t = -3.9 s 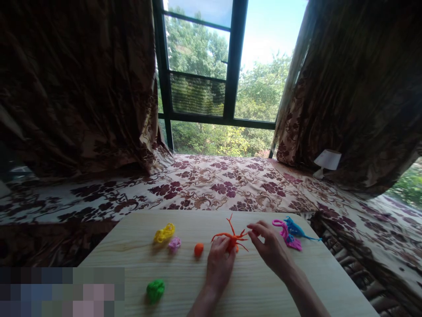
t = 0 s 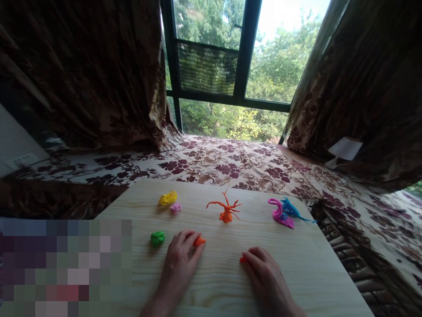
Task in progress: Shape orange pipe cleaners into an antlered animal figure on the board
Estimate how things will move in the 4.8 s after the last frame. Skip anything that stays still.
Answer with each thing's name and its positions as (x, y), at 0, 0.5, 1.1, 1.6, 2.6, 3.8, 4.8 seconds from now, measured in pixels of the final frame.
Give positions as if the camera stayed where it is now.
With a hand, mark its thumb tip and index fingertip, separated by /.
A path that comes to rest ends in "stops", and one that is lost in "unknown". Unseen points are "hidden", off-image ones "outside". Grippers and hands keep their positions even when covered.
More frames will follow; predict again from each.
long orange clay roll: (243, 260) (252, 266) (246, 266) (241, 266) hidden hidden hidden
left hand: (202, 243)/(202, 233) (246, 273)/(254, 268) (204, 283)/(212, 271) (206, 280)/(211, 268) (207, 278)/(212, 268) (203, 199)/(205, 200) (213, 193)/(215, 195)
right hand: (248, 262)/(242, 258) (258, 272)/(249, 267) (237, 292)/(235, 262) (237, 277)/(235, 250) (233, 265)/(233, 238) (231, 231)/(226, 224) (218, 202)/(215, 203)

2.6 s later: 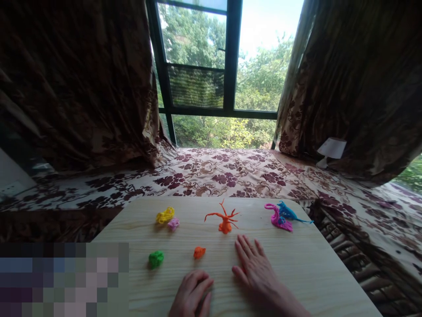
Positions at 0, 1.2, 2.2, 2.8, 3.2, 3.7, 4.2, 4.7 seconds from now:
orange branched clay figure: (226, 222) (224, 224) (221, 230) (221, 230) (218, 230) (222, 226) stops
left hand: (211, 296)/(215, 283) (201, 212)/(203, 214) (210, 205)/(212, 207) (207, 208)/(209, 205) (206, 206)/(208, 203) (205, 206)/(207, 203) (194, 210)/(195, 207) (211, 212)/(213, 214)
right hand: (236, 278)/(234, 249) (230, 242)/(225, 235) (216, 213)/(213, 216) (214, 215)/(212, 212) (210, 213)/(208, 214) (224, 213)/(219, 203) (237, 210)/(232, 205) (219, 213)/(215, 213)

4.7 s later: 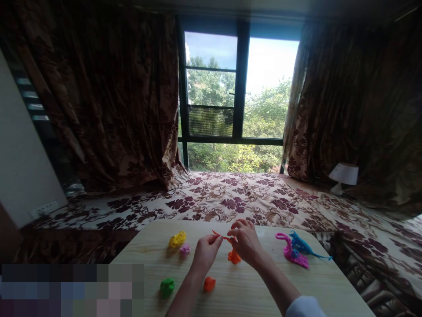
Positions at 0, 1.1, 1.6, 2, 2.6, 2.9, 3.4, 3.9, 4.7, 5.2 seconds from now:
orange branched clay figure: (233, 254) (234, 254) (234, 256) (234, 255) (232, 254) (231, 252) (241, 242) (233, 257) (230, 262) (226, 272)
left hand: (223, 237)/(225, 240) (225, 234)/(228, 235) (222, 231)/(225, 233) (223, 272)/(224, 265) (206, 216)/(217, 209) (208, 213)/(220, 205) (209, 211)/(222, 204) (211, 208)/(224, 201) (212, 210)/(223, 205) (207, 236)/(211, 230)
right hand: (231, 239)/(227, 238) (229, 238)/(227, 234) (224, 232)/(222, 235) (225, 235)/(223, 234) (217, 208)/(220, 200) (215, 212)/(219, 201) (216, 213)/(219, 202) (220, 208)/(223, 198) (228, 206)/(225, 199) (236, 210)/(227, 204)

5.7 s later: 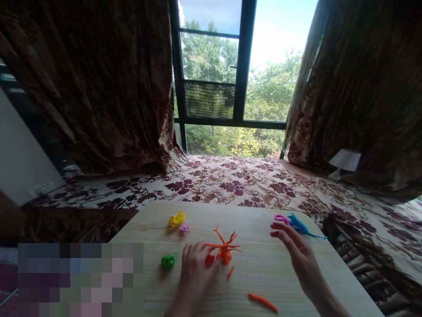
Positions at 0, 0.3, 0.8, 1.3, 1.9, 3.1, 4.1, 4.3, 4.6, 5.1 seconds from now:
orange branched clay figure: (224, 252) (226, 241) (227, 236) (227, 236) (227, 236) (225, 232) (226, 232) (226, 232) (225, 236) (217, 247)
short thin orange clay strip: (230, 273) (230, 273) (230, 273) (243, 279) (248, 290) (228, 222) hidden hidden hidden hidden
left hand: (218, 256)/(217, 251) (228, 245)/(228, 244) (229, 260)/(227, 258) (240, 280)/(242, 284) (245, 294)/(246, 293) (226, 242)/(232, 244) (226, 246)/(232, 245) (226, 246)/(232, 244) (224, 250)/(231, 250) (221, 258)/(226, 257)
right hand: (281, 233)/(274, 225) (285, 285)/(278, 275) (282, 302)/(277, 291) (266, 300)/(262, 283) (258, 293)/(252, 288) (226, 221)/(228, 225) (225, 221)/(226, 223) (221, 219)/(225, 223) (239, 215)/(236, 212) (241, 260)/(236, 258)

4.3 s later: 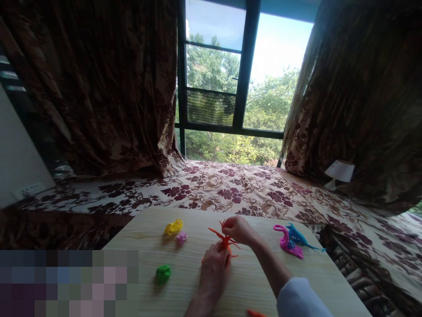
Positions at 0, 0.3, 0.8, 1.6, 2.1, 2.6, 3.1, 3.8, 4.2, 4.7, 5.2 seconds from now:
orange branched clay figure: (226, 242) (225, 247) (217, 258) (217, 266) (215, 260) (216, 262) stops
short thin orange clay strip: hidden hidden hidden (228, 289) (222, 258) hidden hidden hidden hidden hidden hidden
left hand: (226, 257)/(232, 255) (224, 261)/(231, 262) (221, 270)/(226, 269) (226, 295)/(231, 295) (212, 269)/(210, 265) (219, 266)/(222, 259) (220, 268)/(222, 264) stops
right hand: (221, 228)/(225, 232) (240, 224)/(237, 222) (242, 272)/(237, 270) (230, 295)/(227, 293) (226, 263)/(222, 260) (227, 260)/(222, 258) (226, 260)/(221, 259) (223, 263)/(217, 260) (227, 262)/(220, 257) (221, 258)/(218, 261) (225, 262)/(219, 253)

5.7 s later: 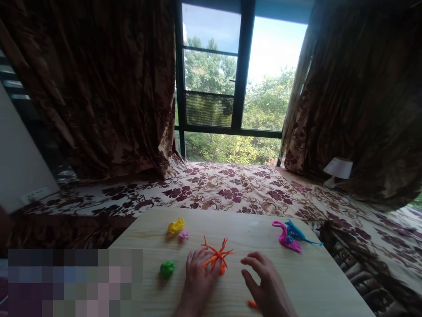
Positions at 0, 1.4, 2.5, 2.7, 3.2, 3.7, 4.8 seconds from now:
orange branched clay figure: (219, 258) (217, 259) (219, 259) (218, 260) (218, 260) (220, 237) (218, 240)
long orange clay roll: (253, 304) (253, 304) (253, 304) (253, 304) (253, 304) (253, 304) (250, 291)
left hand: (220, 260)/(221, 260) (220, 261)/(222, 261) (220, 262)/(223, 260) (220, 263)/(223, 262) (220, 261)/(222, 260) (222, 239)/(221, 237) unknown
right hand: (247, 273)/(242, 265) (221, 255)/(217, 254) (222, 255)/(217, 252) (221, 254)/(219, 257) (224, 250)/(222, 243) (276, 303)/(271, 295) (245, 293)/(245, 264)

